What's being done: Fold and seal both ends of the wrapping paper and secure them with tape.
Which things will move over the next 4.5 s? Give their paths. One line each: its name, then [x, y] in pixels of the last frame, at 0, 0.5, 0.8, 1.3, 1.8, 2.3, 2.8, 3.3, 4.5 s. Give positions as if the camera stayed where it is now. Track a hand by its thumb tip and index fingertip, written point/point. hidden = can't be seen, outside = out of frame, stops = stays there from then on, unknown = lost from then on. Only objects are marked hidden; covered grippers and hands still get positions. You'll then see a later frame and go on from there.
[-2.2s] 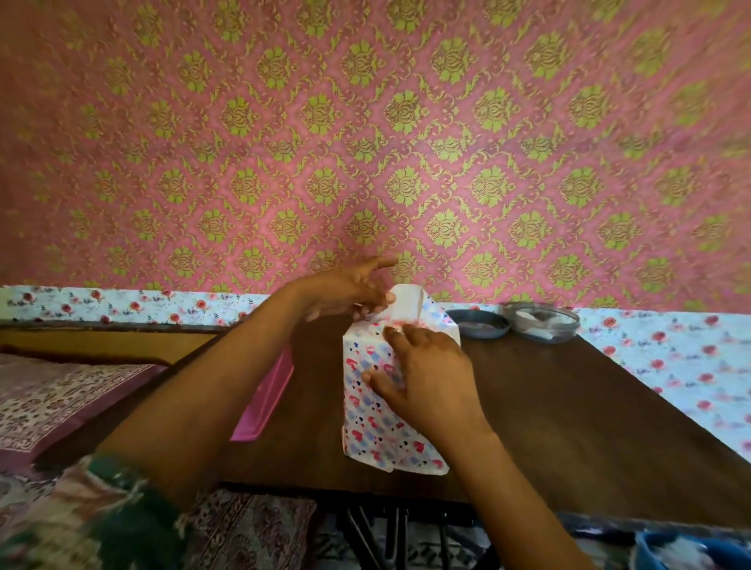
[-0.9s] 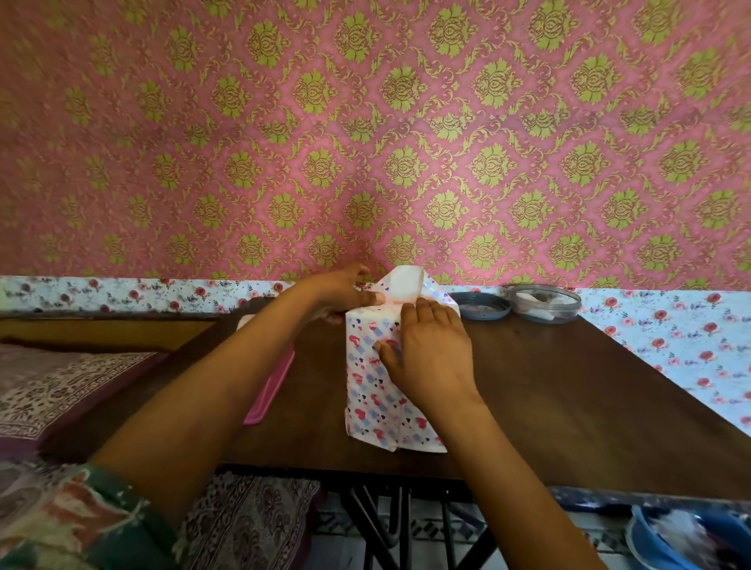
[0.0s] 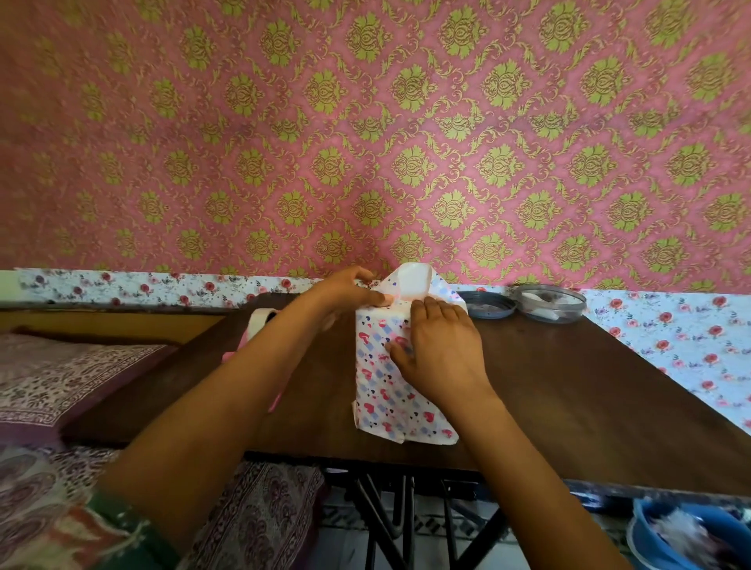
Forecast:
left hand: [392, 302]/[376, 282] [388, 297]/[375, 281] [382, 293]/[372, 286] [240, 348]/[231, 354] [251, 326]/[251, 337] [244, 348]/[236, 354] [242, 373]/[240, 376] [240, 370]/[228, 376] [444, 284]/[439, 288]
right hand: [386, 330]/[412, 293] [426, 323]/[444, 299] [423, 325]/[436, 305] [425, 324]/[438, 304] [423, 325]/[438, 303] [426, 325]/[443, 303] [426, 328]/[442, 302] [429, 328]/[443, 302] [451, 303]/[452, 303]

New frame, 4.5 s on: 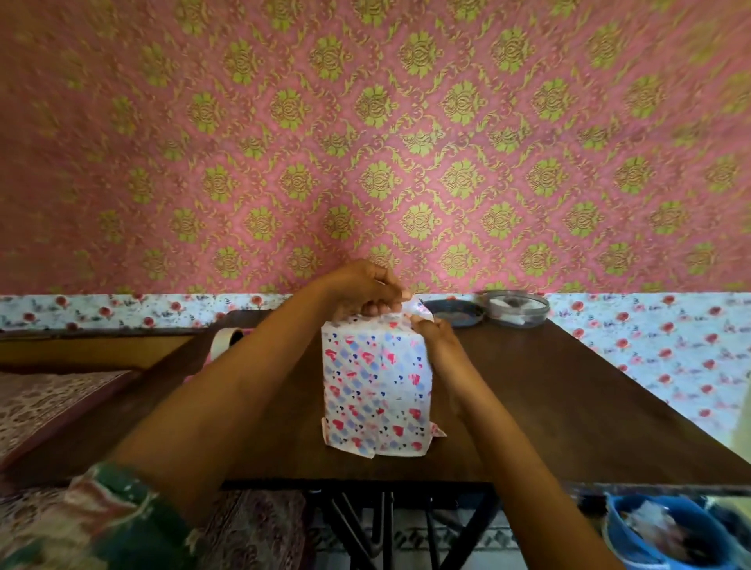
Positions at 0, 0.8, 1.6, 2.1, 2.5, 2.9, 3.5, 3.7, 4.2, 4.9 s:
box wrapped in heart-patterned paper: [377, 383] [376, 385] [377, 383] [380, 382] [381, 382] [379, 383] [379, 396] [385, 396] [381, 379] [371, 366]
left hand: [406, 296]/[402, 300] [407, 318]/[370, 281] [365, 313]/[356, 295] [372, 299]/[352, 313] [349, 314]/[349, 322] [349, 316]/[346, 321] [330, 329]/[349, 326] [348, 326]/[351, 292] [352, 313]/[349, 312] [339, 306]/[344, 307]
right hand: [414, 315]/[416, 314] [421, 304]/[420, 305] [397, 299]/[399, 320] [415, 293]/[407, 315] [368, 308]/[414, 293] [415, 298]/[420, 302] [361, 359]/[388, 302] [382, 360]/[373, 312] [377, 349]/[397, 309] [392, 304]/[399, 328]

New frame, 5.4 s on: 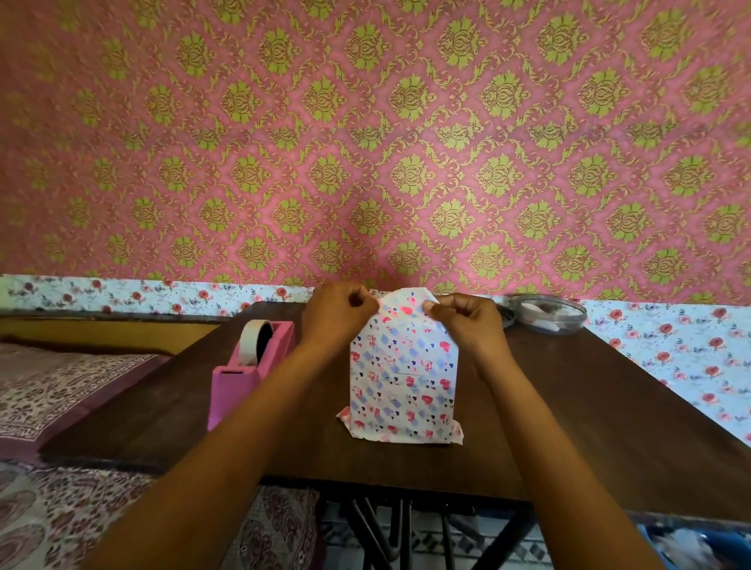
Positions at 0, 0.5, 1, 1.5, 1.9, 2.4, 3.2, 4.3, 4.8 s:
left hand: [375, 298]/[376, 311] [387, 310]/[382, 306] [384, 307]/[381, 317] [383, 304]/[377, 313] [307, 293]/[302, 307] [251, 345]/[245, 352] [234, 381]/[230, 384] [388, 267]/[397, 270] [398, 291]/[410, 293]
right hand: [423, 303]/[422, 310] [424, 308]/[443, 285] [416, 307]/[430, 312] [380, 325]/[392, 306] [371, 341]/[389, 310] [369, 344]/[385, 301] [372, 345]/[390, 305] [398, 328]/[410, 300] [401, 333]/[409, 305]

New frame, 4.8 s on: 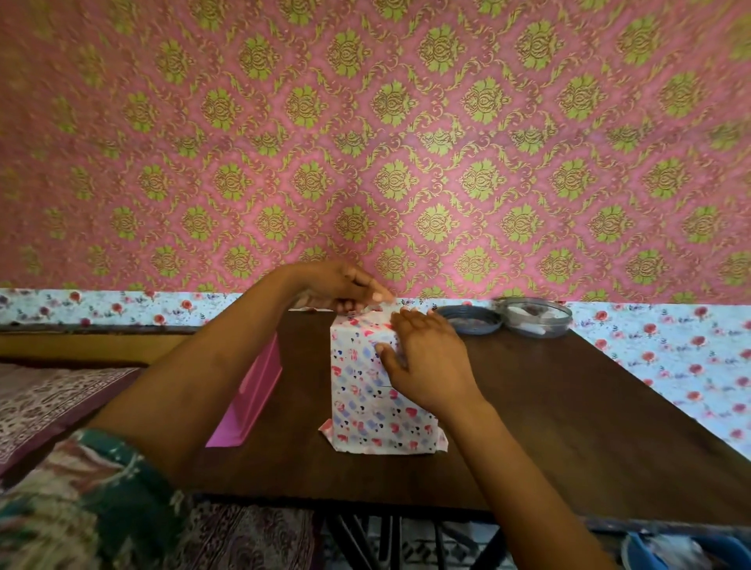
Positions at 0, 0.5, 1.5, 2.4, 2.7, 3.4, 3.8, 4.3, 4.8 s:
left hand: [379, 299]/[391, 300] [373, 314]/[357, 293] [394, 315]/[363, 333] [372, 311]/[367, 312] [365, 311]/[368, 308] [212, 366]/[196, 377] [219, 352]/[214, 363] [208, 393]/[204, 403] [207, 395]/[202, 414]
right hand: [380, 343]/[390, 313] [378, 343]/[388, 306] [373, 348]/[397, 304] [372, 342]/[399, 303] [376, 342]/[399, 306] [389, 344]/[409, 311] stops

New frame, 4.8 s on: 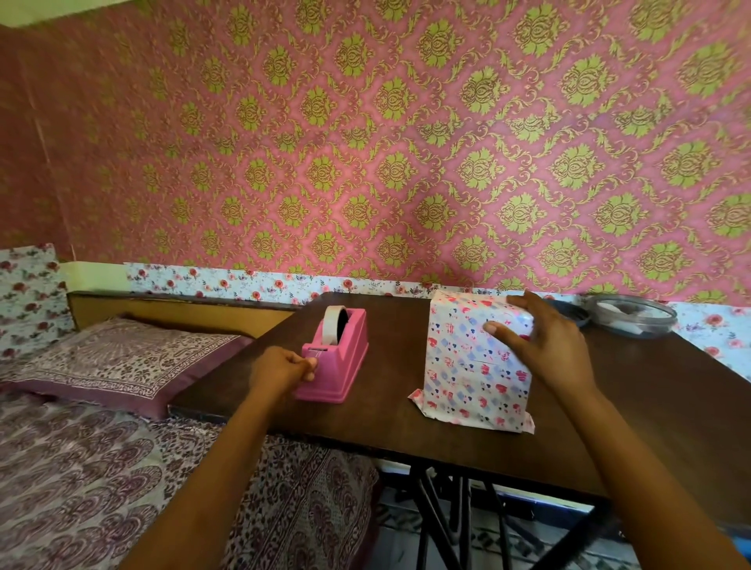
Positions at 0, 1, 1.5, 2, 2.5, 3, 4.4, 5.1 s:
left hand: [315, 357]/[312, 372] [511, 278]/[498, 285] [505, 302]/[494, 301] [496, 299]/[458, 301] [469, 298]/[467, 294] [464, 293]/[426, 285] [448, 340]/[427, 318] [447, 348]/[436, 300]
right hand: [486, 324]/[506, 294] [509, 301]/[517, 294] [509, 302]/[514, 297] [510, 298]/[514, 295] [497, 276]/[508, 303] [526, 294]/[504, 315] [497, 352]/[511, 333] [504, 293]/[531, 267]

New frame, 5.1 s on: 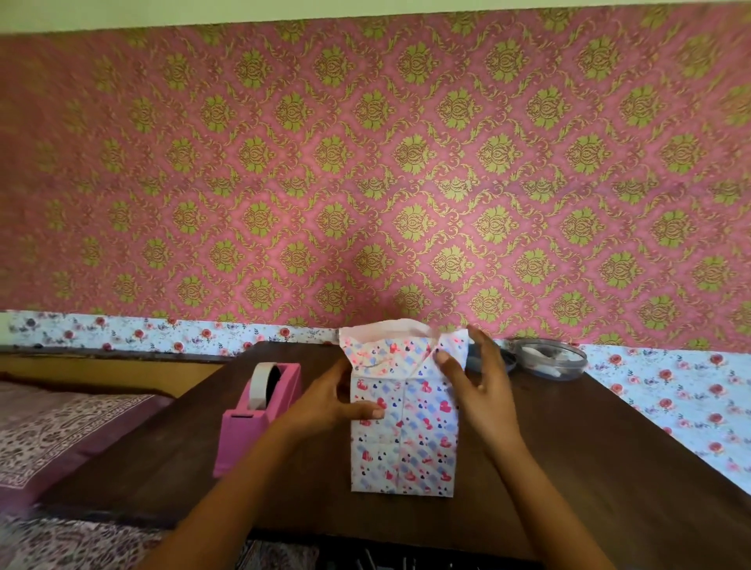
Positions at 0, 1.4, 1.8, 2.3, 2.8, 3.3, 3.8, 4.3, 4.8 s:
left hand: [383, 408]/[371, 356] [386, 392]/[377, 335] [370, 348]/[395, 347] [386, 370]/[400, 348] [382, 372]/[403, 346] [385, 374]/[403, 349] [394, 373]/[395, 344] [242, 390]/[222, 407] [251, 383]/[253, 396]
right hand: [435, 352]/[460, 323] [398, 357]/[405, 353] [411, 384]/[400, 380] [400, 397]/[400, 399] [398, 327]/[400, 326] [380, 386]/[386, 348] [387, 381]/[384, 347] [391, 377]/[390, 349] [390, 379]/[390, 352]

